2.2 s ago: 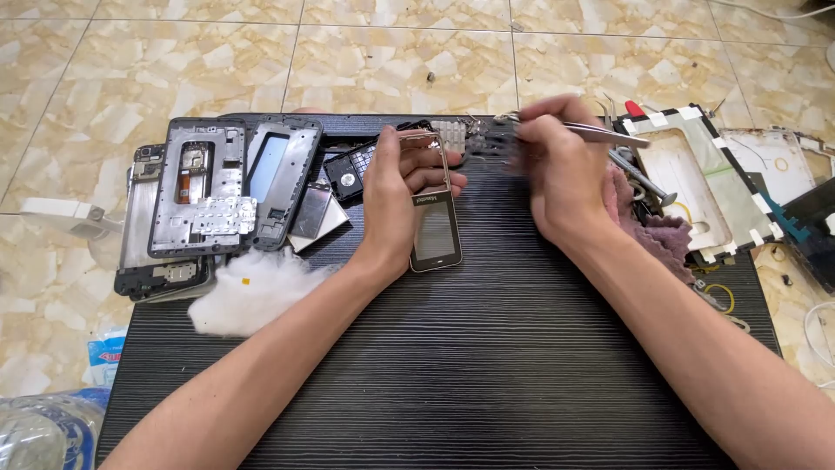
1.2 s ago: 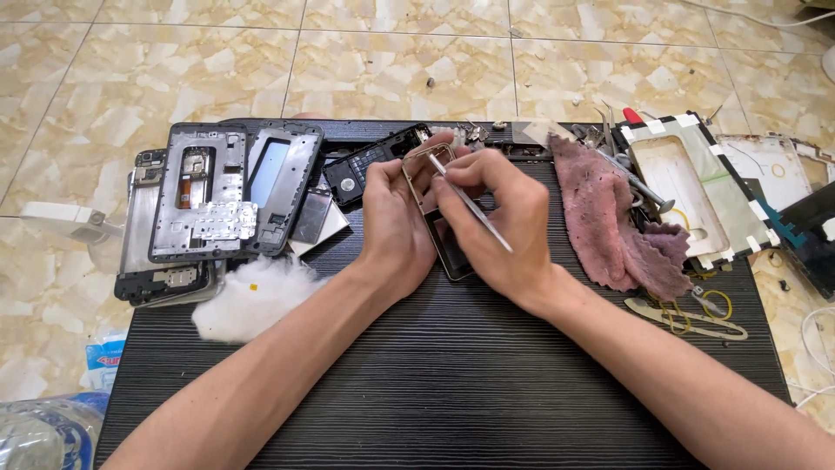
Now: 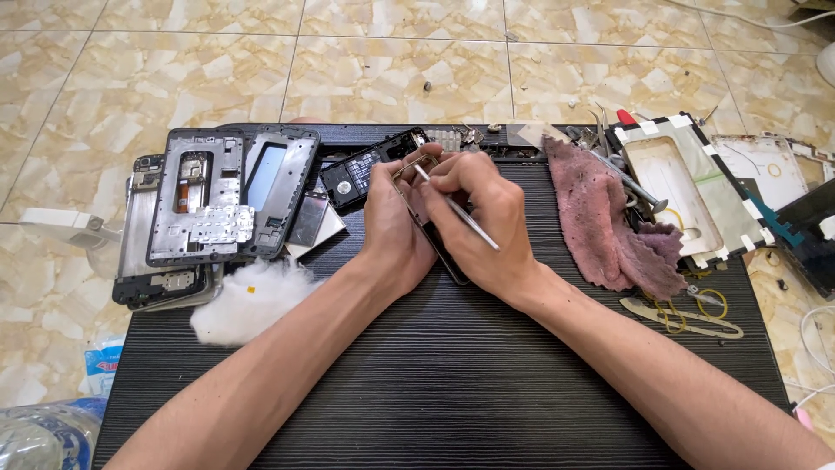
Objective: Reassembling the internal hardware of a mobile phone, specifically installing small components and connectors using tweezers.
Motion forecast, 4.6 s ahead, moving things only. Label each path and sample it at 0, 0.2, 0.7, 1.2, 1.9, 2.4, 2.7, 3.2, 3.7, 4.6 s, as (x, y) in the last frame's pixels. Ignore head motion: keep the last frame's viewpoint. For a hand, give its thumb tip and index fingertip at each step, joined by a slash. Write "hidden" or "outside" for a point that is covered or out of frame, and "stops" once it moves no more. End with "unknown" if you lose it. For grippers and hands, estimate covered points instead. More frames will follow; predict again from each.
metal tweezers: (457, 208) (461, 206) (455, 208) (459, 205) (464, 198) (469, 193) (474, 191) (479, 190) (467, 201) (481, 191)
right hand: (425, 185)/(437, 191) (426, 183)/(439, 186) (419, 188)/(431, 192) (420, 184)/(431, 189) (424, 178)/(435, 185) (425, 185)/(430, 166) (433, 180)/(434, 165) (442, 179)/(446, 172) (435, 189)/(437, 183) (442, 178)/(448, 176)

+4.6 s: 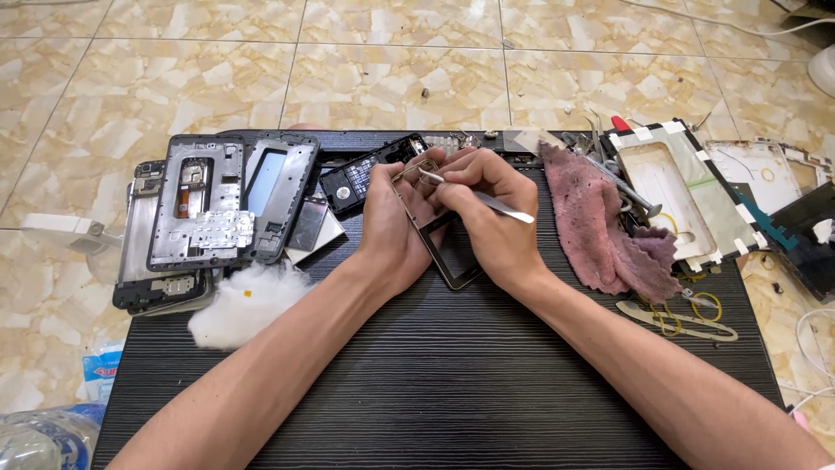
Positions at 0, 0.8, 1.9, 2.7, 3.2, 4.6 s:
metal tweezers: (479, 197) (471, 201) (463, 204) (470, 199) (469, 199) (462, 204)
right hand: (440, 185)/(445, 183) (436, 187)/(441, 185) (427, 192)/(430, 189) (433, 186)/(436, 184) (431, 187)/(436, 186) (425, 189)/(428, 187)

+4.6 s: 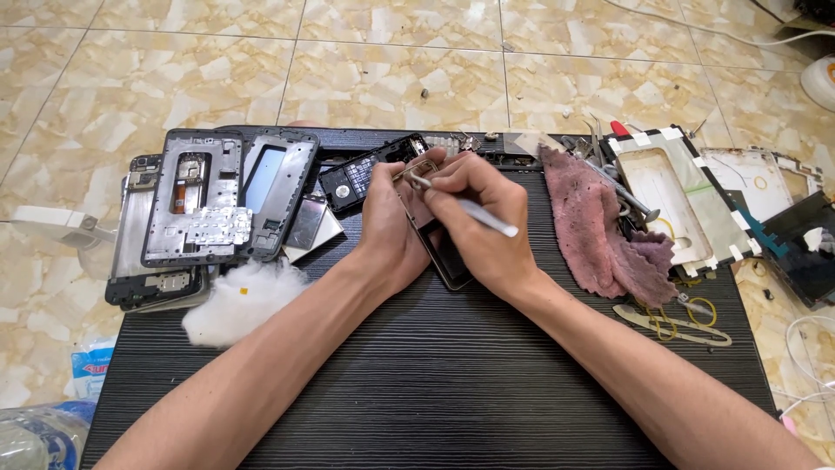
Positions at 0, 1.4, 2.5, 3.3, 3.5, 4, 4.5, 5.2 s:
right hand: (428, 190)/(431, 189) (443, 183)/(448, 182) (433, 180)/(440, 184) (425, 190)/(435, 191) (421, 193)/(432, 194) (418, 193)/(428, 196) (429, 184)/(439, 189) (427, 187)/(437, 189)

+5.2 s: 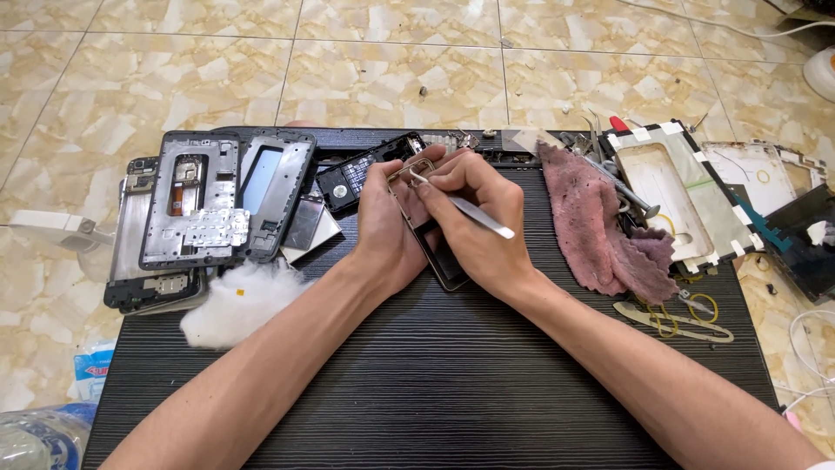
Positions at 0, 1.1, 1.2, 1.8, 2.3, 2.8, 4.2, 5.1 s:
phone front cover frame: (427, 226) (430, 224) (429, 225) (429, 222) (429, 222) (429, 223) hidden (443, 235)
metal tweezers: (461, 205) (472, 200) (472, 200) (472, 201) (473, 199) (474, 197) (417, 244) (395, 268)
large white cotton wad: (241, 303) (241, 303) (241, 303) (241, 303) (241, 303) (241, 303) (278, 314) (285, 316)
left hand: (397, 164)/(440, 149) (397, 159)/(434, 150) (397, 158)/(435, 149) (400, 155)/(437, 147) (401, 157)/(435, 150) (401, 156)/(437, 149) (370, 147)/(373, 149) (370, 146)/(382, 150)
right hand: (422, 185)/(433, 187) (430, 175)/(442, 183) (431, 175)/(443, 183) (424, 179)/(438, 187) (425, 178)/(438, 187) (433, 174)/(447, 182) (377, 256)/(373, 239) (352, 291)/(355, 274)

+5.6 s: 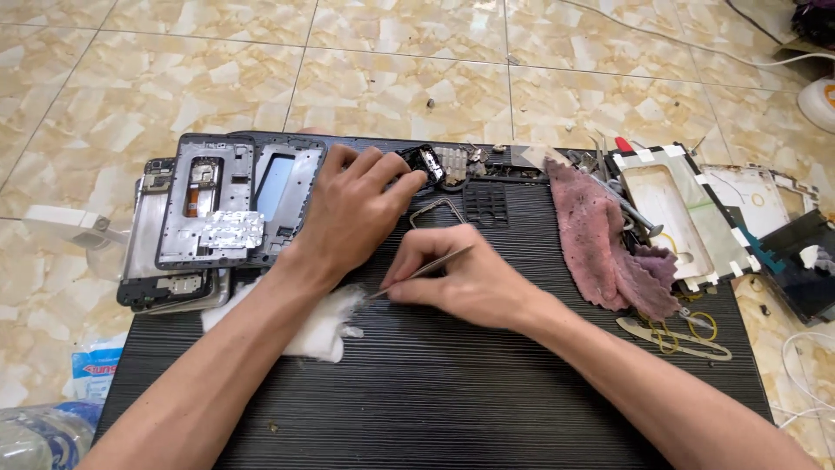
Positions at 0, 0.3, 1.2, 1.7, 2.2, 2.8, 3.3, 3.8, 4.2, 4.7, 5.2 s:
metal tweezers: (421, 272) (370, 322) (381, 306) (378, 309) (395, 292) (381, 298) (374, 315) (399, 288) (469, 191) (509, 156) (504, 168)
small white cotton tuft: hidden hidden hidden hidden hidden hidden hidden (368, 348) (396, 242) (429, 161) (420, 175)
left hand: (410, 174)/(419, 179) (417, 175)/(422, 180) (423, 188)/(425, 196) (427, 189)/(426, 194) (426, 187)/(426, 194) (427, 186)/(427, 194) (428, 188)/(426, 195) (428, 186)/(425, 196) (427, 189)/(425, 196) (430, 170)/(432, 143) (429, 176)/(435, 164)
right hand: (387, 294)/(393, 283) (335, 345)/(342, 330) (347, 338)/(352, 328) (346, 339)/(348, 324) (360, 328)/(361, 310) (349, 339)/(354, 327) (345, 354)/(338, 334) (370, 342)/(372, 326) (445, 214)/(452, 208) (481, 149)/(496, 155) (466, 160)/(480, 162)

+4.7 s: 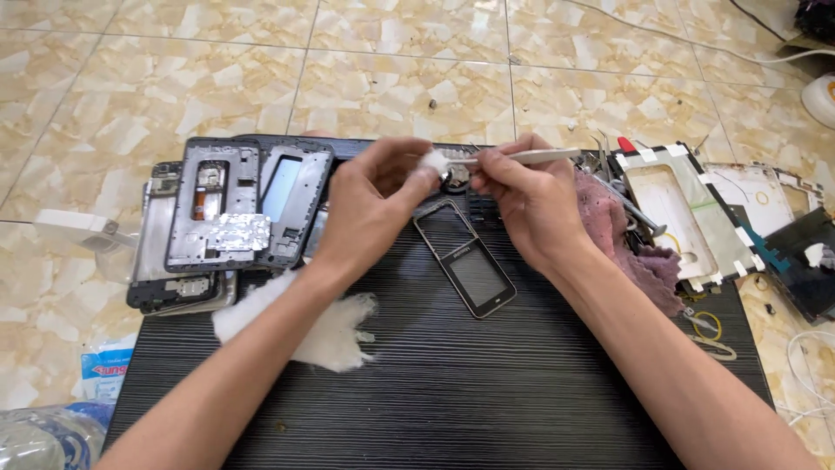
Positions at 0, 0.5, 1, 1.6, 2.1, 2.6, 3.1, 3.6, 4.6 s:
metal tweezers: (511, 158) (506, 170) (510, 173) (508, 182) (505, 182) (500, 186) (508, 179) (508, 175) (503, 181)
small white cotton tuft: (432, 163) (422, 177) (438, 176) (437, 177) (437, 175) stops
left hand: (432, 173)/(435, 146) (431, 178)/(437, 166) (433, 186)/(435, 177) (434, 183)/(443, 171) (432, 183)/(428, 162) (434, 177)/(442, 162) (425, 175)/(434, 164) (432, 178)/(439, 159) (432, 181)/(434, 172)
right hand: (484, 152)/(498, 157) (469, 163)/(483, 164) (476, 163)/(489, 163) (470, 172)/(486, 174) (467, 174)/(482, 176) (454, 180)/(469, 181) (471, 169)/(485, 168) (471, 168)/(487, 166) (465, 171)/(483, 171)

